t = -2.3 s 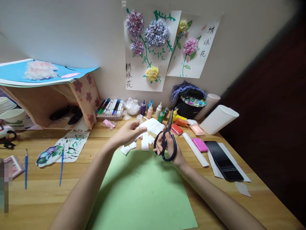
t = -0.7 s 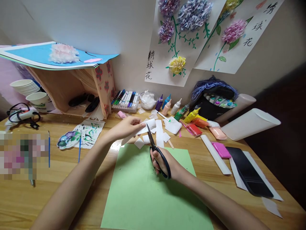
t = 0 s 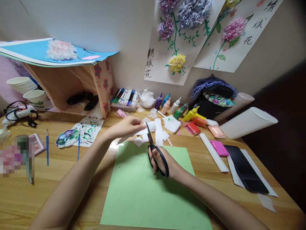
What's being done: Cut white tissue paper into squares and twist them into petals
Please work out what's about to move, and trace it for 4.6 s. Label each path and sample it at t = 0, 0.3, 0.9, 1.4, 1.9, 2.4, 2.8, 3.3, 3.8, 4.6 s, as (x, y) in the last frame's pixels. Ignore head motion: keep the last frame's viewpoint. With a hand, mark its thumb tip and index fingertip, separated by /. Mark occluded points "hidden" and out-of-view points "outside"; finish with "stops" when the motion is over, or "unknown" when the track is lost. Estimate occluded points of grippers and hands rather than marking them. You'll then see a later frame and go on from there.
black scissors: (153, 148) (153, 147) (167, 131) (153, 145) (154, 145) (154, 144) (154, 145) (170, 134) (152, 146) (155, 145)
white tissue strip: (144, 129) (143, 131) (150, 126) (145, 124) (143, 123) (143, 125) (142, 126) (151, 132) (140, 118) (146, 123)
left hand: (149, 127)/(140, 132) (149, 129)/(140, 134) (148, 126)/(137, 129) (147, 124)/(135, 126) (148, 122)/(135, 125) (149, 124)/(136, 128) (149, 125)/(136, 128) (153, 132)/(146, 136) (144, 120)/(137, 122) (150, 124)/(143, 126)
right hand: (153, 149)/(151, 158) (150, 147)/(151, 156) (165, 128)/(158, 137) (158, 146)/(149, 155) (155, 148)/(152, 155) (156, 150)/(153, 156) (156, 148)/(151, 155) (159, 134)/(161, 143) (154, 146)/(146, 156) (157, 145)/(150, 155)

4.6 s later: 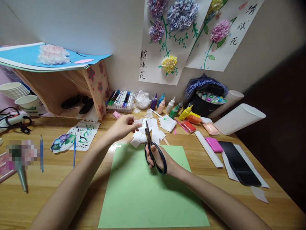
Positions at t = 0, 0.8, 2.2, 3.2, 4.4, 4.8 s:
black scissors: (151, 145) (150, 146) (188, 121) (156, 141) (155, 143) (164, 133)
white tissue strip: (155, 133) (155, 133) (160, 127) (146, 117) (145, 125) (151, 133)
left hand: (145, 124)/(138, 127) (145, 127)/(138, 132) (165, 123)/(158, 126) (140, 116)/(134, 122) (146, 122)/(135, 127) (155, 130)/(146, 135)
right hand: (152, 145)/(147, 155) (151, 148)/(146, 157) (191, 108)/(179, 124) (159, 145)/(154, 153) (154, 146)/(153, 154) (157, 133)/(155, 142)

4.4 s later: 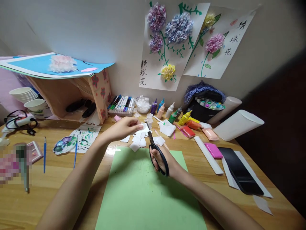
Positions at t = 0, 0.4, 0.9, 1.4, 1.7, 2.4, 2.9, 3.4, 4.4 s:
black scissors: (153, 147) (162, 138) (158, 139) (153, 146) (152, 146) (160, 139) (158, 139) (152, 145) (152, 146)
white tissue strip: (143, 129) (150, 137) (141, 118) (145, 125) (144, 125) (148, 135) (143, 119) (147, 127) (141, 128)
left hand: (144, 127)/(135, 131) (153, 134)/(145, 139) (138, 118)/(132, 125) (143, 124)/(136, 130) (144, 125)/(135, 130) (152, 134)/(143, 138) (141, 120)/(135, 125) (148, 127)/(141, 131) (144, 131)/(137, 133)
right hand: (152, 150)/(152, 158) (155, 137)/(154, 146) (161, 135)/(153, 147) (153, 148)/(150, 157) (152, 149)/(150, 157) (155, 138)/(152, 148) (163, 136)/(151, 147) (153, 147)/(147, 155) (152, 148)/(150, 156)

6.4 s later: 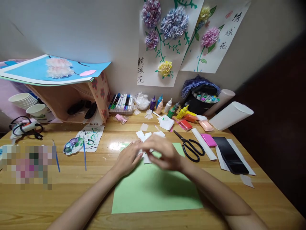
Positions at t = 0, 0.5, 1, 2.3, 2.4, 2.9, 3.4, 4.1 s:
pile of white tissue squares: (149, 145) (150, 146) (150, 157) (148, 157) stops
white tissue square: hidden hidden hidden (160, 145) (160, 145) (159, 138) (147, 136) (147, 135)

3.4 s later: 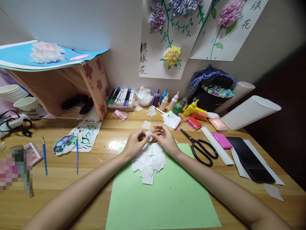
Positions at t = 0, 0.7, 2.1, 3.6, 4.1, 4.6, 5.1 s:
left hand: (150, 135)/(146, 140) (149, 134)/(150, 135) (152, 137)/(149, 136) (149, 138)/(148, 139) stops
right hand: (152, 134)/(154, 128) (152, 134)/(150, 134) (152, 135)/(152, 137) stops

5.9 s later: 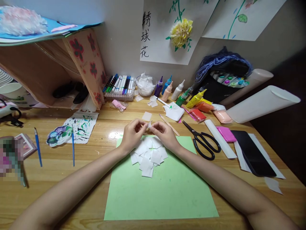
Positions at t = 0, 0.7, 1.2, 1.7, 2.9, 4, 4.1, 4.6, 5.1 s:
white tissue square: (149, 126) (149, 125) (150, 125) (150, 123) (141, 123) (150, 130) stops
left hand: (148, 125)/(147, 127) (147, 124)/(146, 126) (150, 128)/(147, 131) (149, 126)/(147, 130) (137, 123)/(135, 128) (150, 131)/(149, 130) (150, 131)/(149, 131) (149, 130)/(147, 132) (150, 131)/(150, 130)
right hand: (151, 127)/(152, 129) (153, 125)/(155, 129) (151, 129)/(154, 131) (151, 129)/(153, 131) (159, 122)/(161, 127) (153, 127)/(152, 137) (152, 128)/(152, 139) (150, 133)/(145, 135) (152, 129)/(153, 139)

